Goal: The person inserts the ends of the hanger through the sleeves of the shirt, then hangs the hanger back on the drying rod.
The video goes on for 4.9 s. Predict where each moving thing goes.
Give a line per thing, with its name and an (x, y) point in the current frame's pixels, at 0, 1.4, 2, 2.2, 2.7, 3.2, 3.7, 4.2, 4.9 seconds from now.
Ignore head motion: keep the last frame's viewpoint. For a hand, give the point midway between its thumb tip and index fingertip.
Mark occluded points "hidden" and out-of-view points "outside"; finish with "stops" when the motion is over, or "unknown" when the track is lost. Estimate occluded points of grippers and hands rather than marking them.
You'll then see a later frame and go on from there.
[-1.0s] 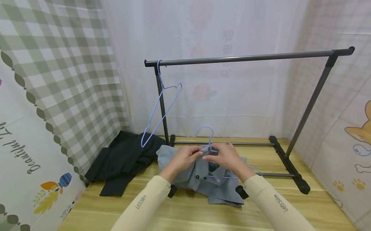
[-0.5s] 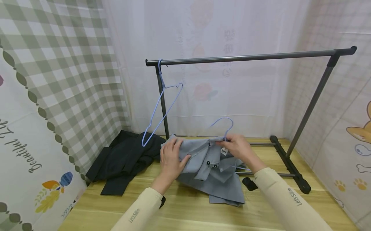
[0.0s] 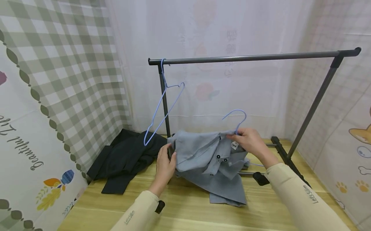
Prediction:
gray button-up shirt: (209, 160) (217, 144) (208, 152) (208, 152) (207, 154) (210, 153) (206, 159) (201, 162) (201, 161)
blue wire hanger: (235, 137) (257, 126) (258, 135) (254, 135) (247, 134) (243, 132) (241, 141) (233, 144) (237, 144)
right hand: (233, 139) (261, 127) (264, 136) (259, 137) (248, 139) (243, 132) (241, 142) (234, 143) (238, 143)

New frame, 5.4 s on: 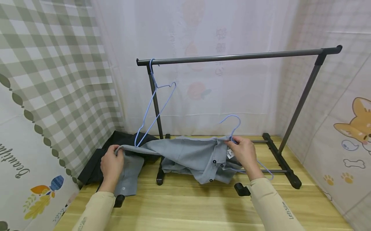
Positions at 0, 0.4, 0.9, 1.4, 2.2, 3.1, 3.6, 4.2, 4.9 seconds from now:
gray button-up shirt: (191, 157) (192, 158) (195, 165) (193, 163) (191, 144) (193, 141) (192, 140) stops
blue wire hanger: (230, 142) (229, 142) (220, 146) (216, 141) (223, 123) (230, 116) (232, 113) (228, 114) (231, 114)
left hand: (122, 152) (135, 160) (198, 149) (201, 143) (195, 162) (191, 166) (190, 154) (211, 179) (206, 157)
right hand: (231, 142) (230, 143) (221, 146) (216, 142) (223, 123) (231, 114) (233, 113) (228, 114) (232, 114)

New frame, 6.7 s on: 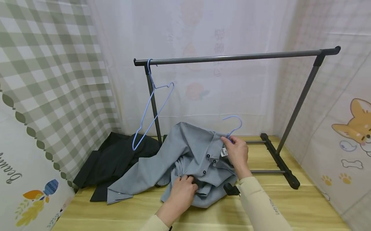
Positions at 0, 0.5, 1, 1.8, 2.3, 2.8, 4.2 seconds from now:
gray button-up shirt: (190, 160) (188, 158) (188, 171) (193, 174) (193, 174) (193, 177) (192, 174)
blue wire hanger: (227, 139) (224, 140) (214, 145) (217, 145) (221, 146) (214, 149) (215, 146)
left hand: (199, 193) (200, 177) (211, 182) (189, 157) (180, 157) (198, 154) (187, 145)
right hand: (229, 141) (225, 141) (217, 148) (220, 142) (223, 145) (216, 149) (218, 145)

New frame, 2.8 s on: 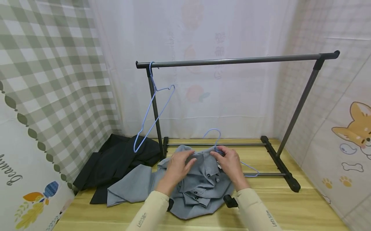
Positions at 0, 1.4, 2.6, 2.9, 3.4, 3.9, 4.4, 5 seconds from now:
gray button-up shirt: (194, 180) (193, 176) (194, 176) (194, 175) (193, 172) (194, 173) (194, 171) (194, 174)
blue wire hanger: (215, 151) (216, 148) (195, 141) (192, 139) (190, 137) (197, 139) (191, 135) (190, 140)
left hand: (198, 156) (188, 147) (189, 144) (187, 143) (186, 142) (192, 143) (186, 140) (185, 145)
right hand: (217, 151) (218, 147) (233, 147) (231, 150) (219, 156) (217, 158) (222, 154) (228, 154)

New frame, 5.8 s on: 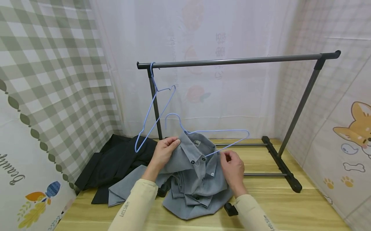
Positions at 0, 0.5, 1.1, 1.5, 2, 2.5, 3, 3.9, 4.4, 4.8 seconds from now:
blue wire hanger: (187, 135) (188, 135) (182, 138) (180, 137) (187, 137) (190, 136) (188, 138) (187, 144) (197, 138) (202, 133)
left hand: (184, 141) (184, 141) (176, 141) (175, 140) (177, 138) (185, 140) (183, 143) (181, 148) (173, 148) (159, 150)
right hand: (225, 155) (222, 160) (236, 148) (238, 146) (233, 143) (199, 157) (221, 144) (218, 149) (224, 143) (230, 140)

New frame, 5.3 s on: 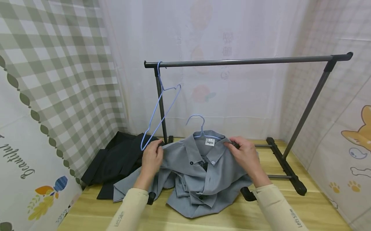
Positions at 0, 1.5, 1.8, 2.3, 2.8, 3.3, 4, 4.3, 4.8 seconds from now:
gray button-up shirt: (201, 172) (205, 163) (208, 163) (206, 164) (213, 160) (210, 163) (209, 174) stops
blue wire hanger: (203, 136) (179, 129) (179, 129) (179, 129) (178, 127) (183, 129) (196, 144) (195, 143) (200, 139)
left hand: (166, 144) (176, 136) (176, 136) (178, 137) (177, 135) (182, 136) (192, 148) (192, 148) (190, 144)
right hand: (231, 143) (247, 144) (263, 144) (253, 157) (290, 141) (262, 147) (239, 152) (239, 154) (244, 150)

